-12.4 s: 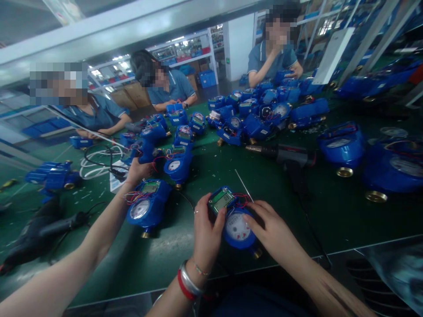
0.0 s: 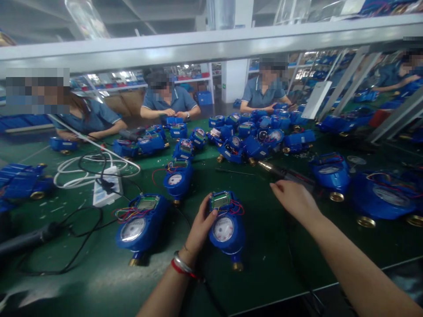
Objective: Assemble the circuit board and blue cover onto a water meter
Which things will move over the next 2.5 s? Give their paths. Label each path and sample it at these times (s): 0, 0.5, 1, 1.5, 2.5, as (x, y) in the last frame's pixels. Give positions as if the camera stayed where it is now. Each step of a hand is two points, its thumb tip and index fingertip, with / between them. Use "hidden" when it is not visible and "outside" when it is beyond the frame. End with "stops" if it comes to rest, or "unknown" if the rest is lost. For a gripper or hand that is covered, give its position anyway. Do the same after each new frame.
blue water meter with exposed circuit board: (226, 225) (230, 225) (228, 233) (228, 256) (247, 237)
green-handled screwdriver: (231, 172) (231, 172) (256, 200) (300, 237) (316, 240)
left hand: (216, 210)/(211, 195) (219, 213)/(214, 197) (222, 220)/(220, 201) (224, 236)/(224, 209) (243, 266)/(266, 250)
right hand: (271, 186)/(273, 191) (229, 180)/(228, 171) (241, 189)/(241, 186) (286, 232)/(280, 223) (328, 259)/(304, 240)

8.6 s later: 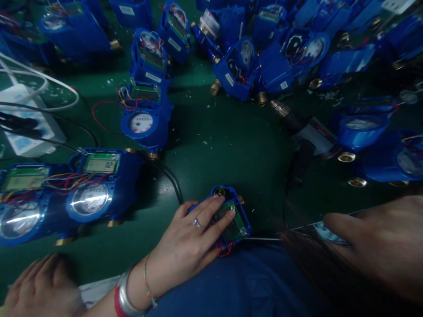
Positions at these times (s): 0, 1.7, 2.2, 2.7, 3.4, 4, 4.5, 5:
blue water meter with exposed circuit board: (221, 220) (222, 220) (223, 221) (233, 204) (234, 205) (236, 208) (231, 216) (232, 211)
left hand: (216, 242)/(234, 213) (218, 238)/(231, 209) (223, 242)/(234, 212) (245, 225)/(238, 192) (248, 225)/(238, 190) (243, 228)/(239, 194) (231, 235)/(212, 194) (221, 218)/(210, 191)

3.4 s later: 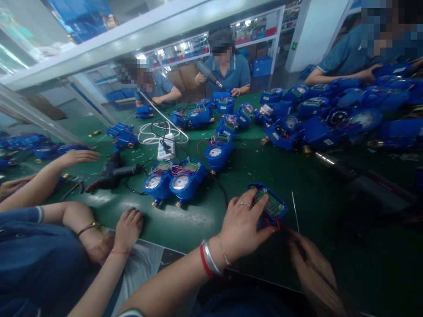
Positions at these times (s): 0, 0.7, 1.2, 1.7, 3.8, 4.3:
blue water meter with exposed circuit board: (264, 210) (265, 209) (260, 211) (261, 212) (258, 156) (258, 156)
green-handled screwdriver: (297, 229) (299, 230) (298, 227) hidden hidden (297, 207)
blue water meter with exposed circuit board: (186, 179) (186, 179) (186, 179) (186, 179) (186, 179) (190, 191)
left hand: (275, 232)/(269, 197) (270, 229)/(269, 199) (257, 223)/(249, 192) (252, 211)/(247, 193) (191, 192)/(176, 178) (192, 202)/(175, 187)

